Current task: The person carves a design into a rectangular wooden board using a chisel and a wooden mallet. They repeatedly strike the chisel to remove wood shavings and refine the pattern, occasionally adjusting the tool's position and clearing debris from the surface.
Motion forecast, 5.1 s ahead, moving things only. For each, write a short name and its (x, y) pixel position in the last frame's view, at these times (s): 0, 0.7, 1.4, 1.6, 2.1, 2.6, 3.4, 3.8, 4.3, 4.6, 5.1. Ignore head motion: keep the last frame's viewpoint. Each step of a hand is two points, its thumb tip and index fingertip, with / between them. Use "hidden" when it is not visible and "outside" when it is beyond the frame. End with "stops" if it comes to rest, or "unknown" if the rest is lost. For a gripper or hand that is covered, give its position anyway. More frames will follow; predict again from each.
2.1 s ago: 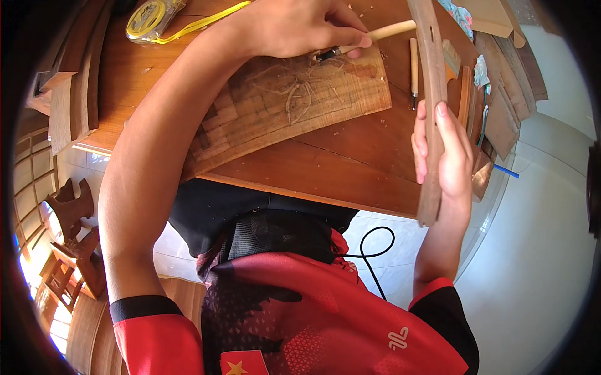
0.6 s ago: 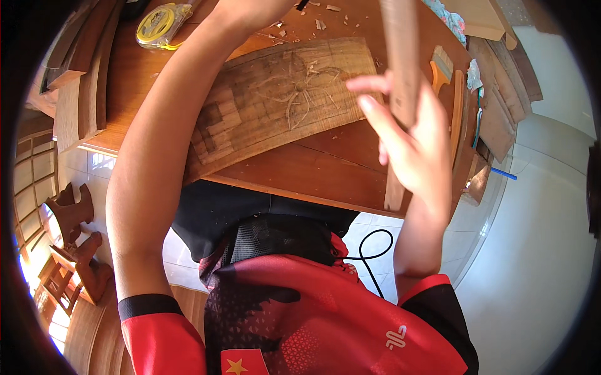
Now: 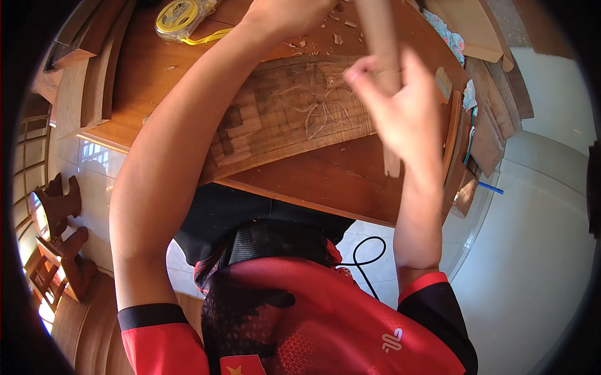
carving chisel with pale wooden handle: (350, 36) (384, 65) (384, 66) (385, 69) (389, 71) (388, 74) (379, 84) (376, 86) (373, 89) (378, 71) (384, 74)
long wooden stick mallet: (387, 61) (446, 105) (438, 114) (436, 116) (444, 123) (448, 126) (439, 138) (421, 144) (420, 145) (425, 145) (426, 139)
left hand: outside/(328, 2) (388, 72)/(386, 72) (388, 70)/(382, 78) (384, 75)/(383, 83) (385, 80)/(386, 85) (383, 82)/(386, 84) (382, 83)/(386, 84) (379, 86)/(375, 83) (381, 92)/(374, 87) (374, 74)/(370, 75) (386, 74)/(381, 83)
right hand: (357, 69)/(370, 65) (415, 106)/(422, 105) (429, 132)/(414, 131) (425, 136)/(413, 132) (431, 145)/(417, 141) (439, 150)/(421, 145) (449, 142)/(416, 145) (437, 150)/(405, 155) (430, 152)/(398, 159) (433, 151)/(400, 156) (436, 147)/(402, 153)

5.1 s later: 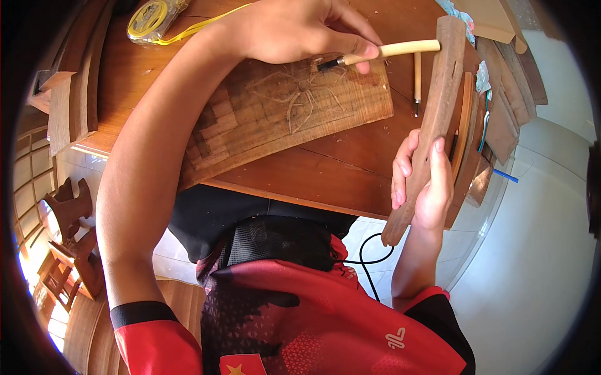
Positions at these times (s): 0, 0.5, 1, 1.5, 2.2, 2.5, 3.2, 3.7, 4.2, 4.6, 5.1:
carving chisel with pale wooden handle: (379, 52) (378, 59) (373, 68) (370, 72) (381, 19) (379, 40) (374, 53) (373, 51) (361, 46) (363, 43) (366, 40)
long wooden stick mallet: (436, 128) (443, 128) (444, 146) (425, 144) (433, 129) (440, 121) (436, 116) (449, 127) (439, 109) (423, 93) (387, 60)
left hand: (381, 51)/(378, 63) (377, 57)/(379, 72) (378, 68)/(377, 68) (375, 72)/(372, 70) (377, 22)/(370, 31) (387, 42)/(378, 48) (378, 53)/(372, 55) (382, 49)/(373, 52) (370, 40)/(359, 44) outside outside
right hand: (447, 137)/(408, 144) (456, 144)/(419, 150) (444, 149)/(407, 155) (438, 152)/(402, 160) (444, 138)/(406, 148) (454, 131)/(413, 138) (452, 121)/(415, 130) (455, 129)/(423, 139) (451, 115)/(417, 127) (407, 97)/(387, 91) (358, 67)/(345, 61)

